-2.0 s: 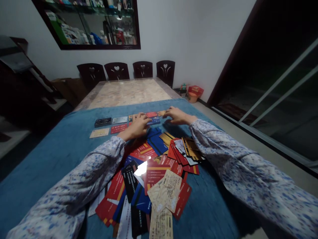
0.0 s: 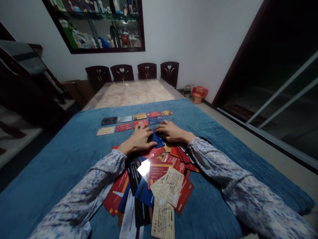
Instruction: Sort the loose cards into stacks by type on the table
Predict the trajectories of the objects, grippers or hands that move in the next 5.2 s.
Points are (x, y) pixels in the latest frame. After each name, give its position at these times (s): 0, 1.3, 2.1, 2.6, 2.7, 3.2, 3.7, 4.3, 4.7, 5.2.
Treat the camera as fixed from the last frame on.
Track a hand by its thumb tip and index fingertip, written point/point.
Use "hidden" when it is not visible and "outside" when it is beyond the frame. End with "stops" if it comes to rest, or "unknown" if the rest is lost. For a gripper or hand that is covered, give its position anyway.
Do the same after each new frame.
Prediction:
bunch of blue cards: (155, 135) (154, 136) (154, 129) (154, 129) (154, 128) (154, 126) (155, 125) (154, 126) (153, 128) (153, 129)
left hand: (157, 143)/(155, 137) (152, 140)/(150, 140) (146, 131)/(149, 134) (146, 130)/(150, 131) (146, 129)/(150, 130) (147, 130)/(150, 130) (146, 128)/(149, 125) (147, 130)/(152, 127) (145, 132)/(150, 127) (146, 134)/(149, 126)
right hand: (160, 136)/(153, 134) (158, 137)/(155, 133) (161, 130)/(158, 130) (161, 131)/(160, 131) (161, 131)/(159, 131) (160, 125)/(157, 125) (158, 123)/(156, 122) (157, 127)/(154, 126) (160, 130)/(155, 124) (161, 132)/(155, 123)

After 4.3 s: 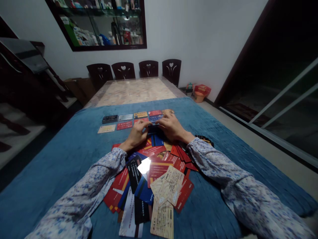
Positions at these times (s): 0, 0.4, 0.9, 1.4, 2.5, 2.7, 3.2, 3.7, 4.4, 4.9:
bunch of blue cards: (155, 125) (153, 127) (153, 127) (153, 128) (154, 128) (155, 128) (156, 122) (156, 118) stops
left hand: (147, 129)/(152, 125) (146, 130)/(150, 125) (147, 133)/(150, 124) (147, 134)/(150, 123) (148, 134)/(150, 125) (149, 134)/(151, 125) (150, 129)/(151, 122) (151, 123)/(152, 117) (152, 123)/(152, 119) (153, 123)/(152, 120)
right hand: (158, 125)/(154, 125) (161, 128)/(155, 123) (161, 131)/(155, 122) (160, 133)/(157, 123) (162, 132)/(158, 124) (163, 132)/(158, 125) (164, 127)/(159, 121) (163, 121)/(160, 116) stops

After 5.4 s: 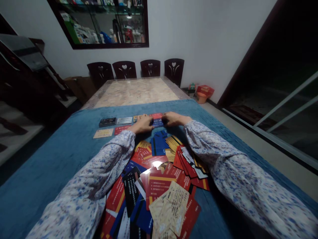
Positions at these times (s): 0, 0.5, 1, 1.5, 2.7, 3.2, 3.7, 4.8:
bunch of blue cards: (160, 146) (160, 146) (160, 146) (160, 146) (155, 141) (154, 139) (154, 140) (153, 137)
left hand: (153, 128)/(153, 125) (153, 128)/(153, 125) (153, 129)/(153, 125) (151, 135)/(153, 131) (143, 144)/(154, 138) (147, 142)/(150, 140) (148, 144)/(149, 143) (144, 139)/(145, 144)

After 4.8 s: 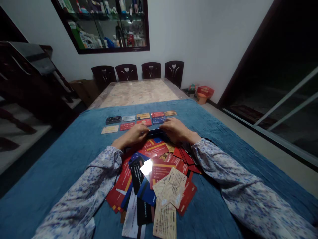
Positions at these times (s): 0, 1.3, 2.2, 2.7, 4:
bunch of blue cards: (156, 132) (155, 129) (155, 128) (156, 128) (158, 118)
left hand: (147, 134)/(148, 138) (144, 134)/(149, 129) (148, 134)/(150, 125) (150, 134)/(151, 124) (154, 124)/(154, 119)
right hand: (162, 129)/(159, 130) (164, 131)/(157, 125) (164, 131)/(158, 122) (165, 131)/(159, 122) (165, 123)/(162, 117)

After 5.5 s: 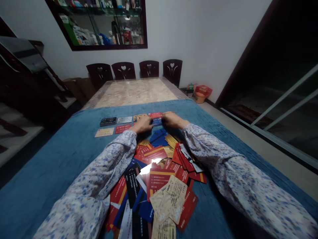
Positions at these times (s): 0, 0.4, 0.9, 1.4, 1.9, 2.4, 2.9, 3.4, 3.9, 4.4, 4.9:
bunch of gold and black cards: hidden hidden hidden (203, 149) (203, 149) (209, 149) (206, 149) (205, 149) (204, 144) (203, 140) (203, 139)
left hand: (152, 126)/(153, 124) (152, 126)/(153, 123) (155, 125)/(157, 122) (170, 131)/(174, 129) (187, 140)/(192, 138) (202, 151)/(204, 150) (199, 152)/(196, 152) (197, 151)/(194, 152) (193, 144)/(196, 147) (191, 139)/(196, 139) (190, 138)/(194, 139)
right hand: (164, 124)/(160, 122) (165, 124)/(160, 121) (171, 122)/(166, 121) (182, 123)/(179, 126) (198, 131)/(195, 133) (209, 142)/(205, 142) (208, 154)/(203, 147) (208, 154)/(203, 148) (210, 147)/(204, 146) (209, 142)/(204, 141) (210, 142)/(205, 140)

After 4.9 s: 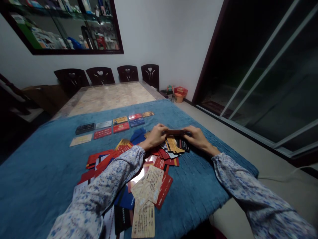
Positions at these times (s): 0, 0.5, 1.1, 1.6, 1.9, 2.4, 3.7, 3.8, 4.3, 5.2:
bunch of gold and black cards: (176, 132) (172, 126) (168, 126) (165, 127) (166, 126) (165, 128) (164, 126) (164, 126) (161, 126) (136, 123)
left hand: (167, 133)/(170, 133) (164, 131)/(168, 130) (163, 126)/(166, 126) (158, 127)/(161, 127) (156, 127)/(160, 127) (156, 128)/(160, 125) (157, 131)/(159, 125) (158, 131)/(159, 125) (153, 132)/(156, 125) (129, 130)/(132, 125)
right hand: (182, 134)/(179, 133) (178, 125)/(176, 125) (170, 123)/(166, 124) (170, 128)/(167, 127) (171, 126)/(167, 125) (171, 126)/(166, 126) (169, 130)/(166, 121) (169, 130)/(166, 121) (168, 130)/(164, 122) (144, 127)/(140, 121)

